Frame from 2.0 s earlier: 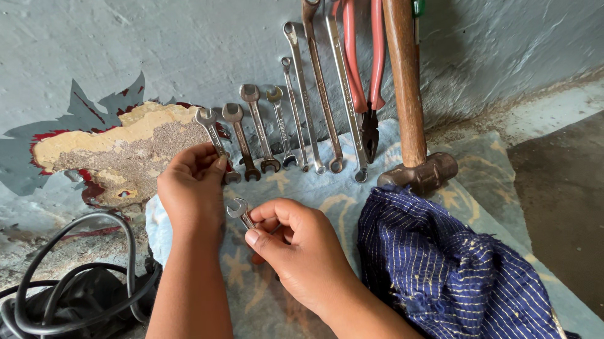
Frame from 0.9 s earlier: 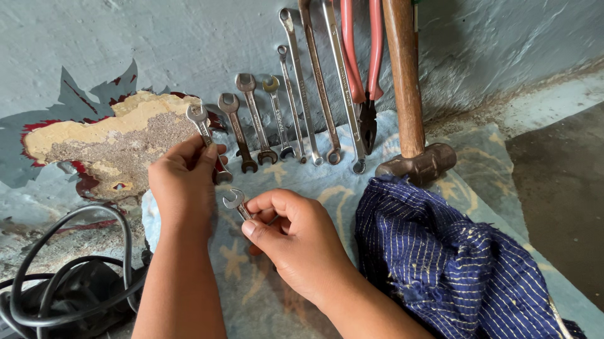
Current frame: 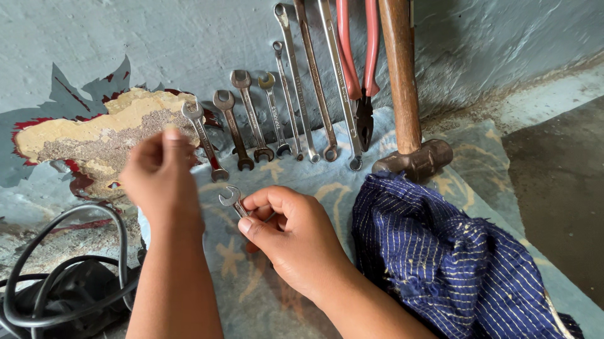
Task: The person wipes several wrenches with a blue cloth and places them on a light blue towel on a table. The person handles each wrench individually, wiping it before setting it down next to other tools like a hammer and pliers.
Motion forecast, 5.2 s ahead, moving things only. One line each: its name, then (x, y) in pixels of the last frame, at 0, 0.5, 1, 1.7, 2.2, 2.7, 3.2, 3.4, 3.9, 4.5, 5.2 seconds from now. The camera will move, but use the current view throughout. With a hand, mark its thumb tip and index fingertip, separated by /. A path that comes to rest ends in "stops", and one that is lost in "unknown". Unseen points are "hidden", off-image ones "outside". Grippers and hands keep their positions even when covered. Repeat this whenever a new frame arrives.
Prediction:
short silver open-ended wrench: hidden outside outside (164, 181) (183, 152) (179, 146) stops
small thin open-ended wrench: (248, 224) (248, 233) (249, 241) (249, 226) (250, 229) (247, 225) (248, 223) (249, 218) (241, 193) (139, 142) (163, 157)
left hand: (173, 131)/(177, 135) (203, 224)/(177, 219) outside/(217, 326) (150, 160)/(142, 163) (183, 141)/(168, 142) (183, 146)/(179, 141) (170, 138)/(159, 146) (157, 119)/(150, 141) (245, 174)/(240, 177) (142, 139)/(148, 133) (164, 155)/(158, 147)
right hand: (242, 223)/(242, 211) (240, 233)/(238, 219) (242, 242)/(236, 230) (240, 226)/(240, 220) (239, 226)/(238, 217) (239, 224)/(239, 216) (242, 221)/(239, 211) (251, 223)/(241, 199) (248, 204)/(251, 191) (243, 216)/(241, 202) (242, 217)/(242, 203)

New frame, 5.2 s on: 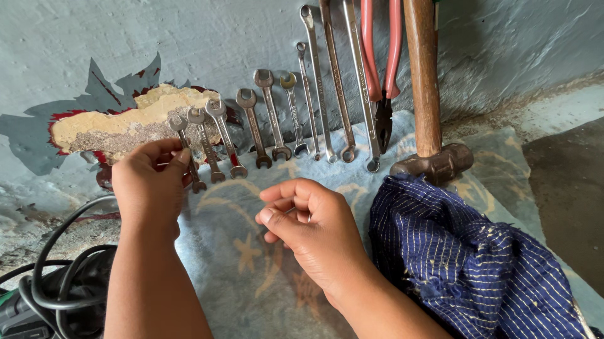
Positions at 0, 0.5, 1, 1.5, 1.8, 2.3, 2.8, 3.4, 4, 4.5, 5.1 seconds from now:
small thin open-ended wrench: (188, 153) (189, 153) (174, 155) stops
metal drill bit: outside outside outside outside outside outside outside (375, 303) (447, 253) (475, 224) (481, 252)
dark blue striped cloth: (466, 262) (466, 262) (466, 262) (466, 262) (466, 262) (466, 262) (501, 248) outside outside outside outside
left hand: (187, 152)/(182, 144) (189, 150)/(184, 143) (131, 108)/(119, 113) (197, 334)/(187, 325) (218, 337)/(209, 320) outside/(315, 323) (277, 337)/(276, 325) outside/(291, 315) outside/(354, 321) outside/(351, 325) outside/(328, 317)
right hand: (263, 216)/(263, 202) (263, 217)/(263, 203) (267, 230)/(259, 219) (280, 313)/(280, 297) outside/(311, 331) (351, 324)/(357, 277) (470, 283)/(495, 252) outside (457, 272)/(442, 264) (479, 234)/(480, 224) (446, 330)/(440, 300)

